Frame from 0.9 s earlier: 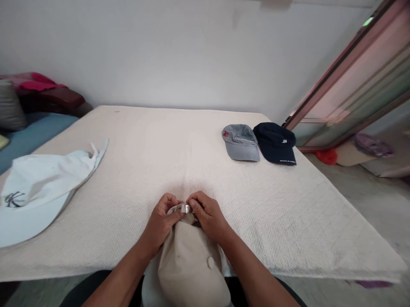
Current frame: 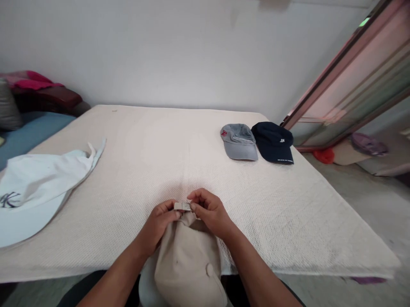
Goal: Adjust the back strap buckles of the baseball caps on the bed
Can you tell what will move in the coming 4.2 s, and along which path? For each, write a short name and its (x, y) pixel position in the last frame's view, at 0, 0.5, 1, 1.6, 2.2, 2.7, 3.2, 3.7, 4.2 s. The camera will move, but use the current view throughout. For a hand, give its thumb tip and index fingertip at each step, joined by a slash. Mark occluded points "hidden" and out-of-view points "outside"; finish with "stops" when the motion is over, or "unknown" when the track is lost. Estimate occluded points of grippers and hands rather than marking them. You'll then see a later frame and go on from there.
left hand: (183, 211)/(185, 212) (174, 201)/(172, 207) (172, 199)/(175, 203) (181, 210)/(179, 215) (183, 218)/(182, 219) (182, 220)/(178, 220) (182, 214)/(181, 219) (187, 213)/(182, 217) (177, 215)/(183, 211)
right hand: (192, 205)/(189, 200) (194, 208)/(199, 216) (201, 207)/(199, 209) (198, 202)/(197, 204) (191, 209)/(194, 209) (193, 208)/(192, 205) (191, 209)/(192, 206) (187, 211)/(189, 210) (187, 214)/(188, 211)

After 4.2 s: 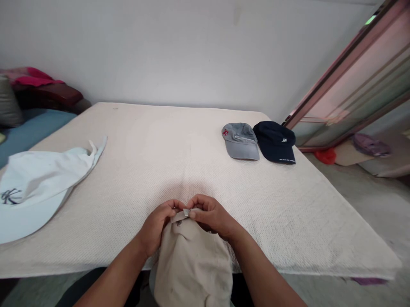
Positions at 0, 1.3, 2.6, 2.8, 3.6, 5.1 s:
beige baseball cap: (192, 264) (189, 256) (156, 186) (155, 187) (207, 137) (207, 137)
left hand: (178, 213)/(185, 209) (175, 201)/(175, 200) (135, 178)/(138, 166) (139, 182)/(141, 168) (152, 187)/(153, 185) outside
right hand: (189, 212)/(189, 210) (196, 208)/(193, 210) (198, 202)/(191, 208) (196, 192)/(191, 199) (215, 148)/(216, 150) (193, 190)/(196, 187)

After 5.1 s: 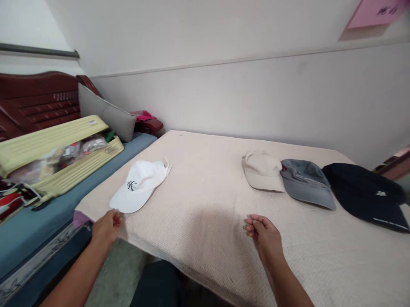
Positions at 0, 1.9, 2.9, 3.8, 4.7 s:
white CK baseball cap: (140, 183) (235, 257) (238, 281) (242, 291) (243, 294)
left hand: (119, 209)/(115, 210) (228, 214)/(234, 221) (240, 231)/(247, 236) (245, 235)/(247, 242) (247, 236)/(248, 244)
right hand: (250, 219)/(252, 217) (280, 271)/(257, 249) (269, 219)/(266, 229) (264, 234)/(269, 246) (264, 238)/(262, 246)

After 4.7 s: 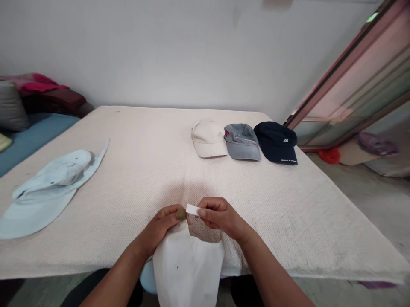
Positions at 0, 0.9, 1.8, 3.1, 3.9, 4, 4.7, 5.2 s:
white CK baseball cap: (188, 268) (188, 270) (186, 271) (184, 265) (182, 265) (183, 265) (185, 263) (179, 241)
left hand: (185, 214)/(187, 222) (187, 217)/(185, 226) (188, 226)/(189, 219) (179, 210)/(188, 217) (176, 208)/(185, 215) (178, 214)/(187, 215) (179, 207)/(187, 216) (159, 186)/(171, 191)
right hand: (200, 211)/(200, 218) (198, 217)/(203, 223) (195, 221)/(189, 215) (199, 212)/(195, 208) (199, 214)/(195, 208) (199, 212)/(196, 207) (198, 211)/(196, 207) (204, 208)/(199, 207)

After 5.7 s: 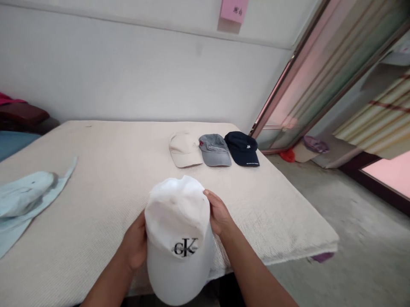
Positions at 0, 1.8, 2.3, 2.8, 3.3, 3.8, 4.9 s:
white CK baseball cap: (179, 235) (277, 197) stops
light blue baseball cap: (26, 200) (26, 200) (26, 200) (26, 200) outside (135, 225) (146, 271)
right hand: (205, 191)/(203, 195) (156, 227)/(150, 226) (138, 225)/(137, 228) (138, 227)/(135, 231) (139, 229)/(136, 232) (167, 190)/(153, 192) (181, 250)/(161, 243)

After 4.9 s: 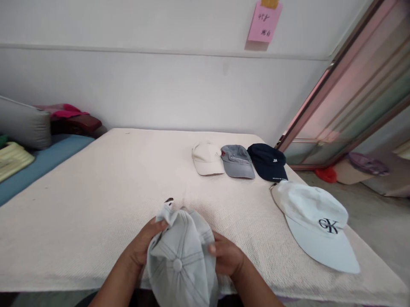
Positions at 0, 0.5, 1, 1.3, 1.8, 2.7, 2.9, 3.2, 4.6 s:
light blue baseball cap: (182, 258) (196, 245) (191, 250) (193, 252) (190, 257) (190, 267) (188, 265) (189, 263) (189, 267)
left hand: (170, 223)/(179, 219) (177, 205)/(184, 211) unknown
right hand: (209, 250)/(189, 240) (225, 200)/(221, 199) (222, 196)/(222, 193) (224, 190)/(221, 188) (218, 191)/(213, 192) (200, 205)/(199, 212) (206, 204)/(207, 209) (194, 211)/(196, 214) (196, 213)/(200, 217)

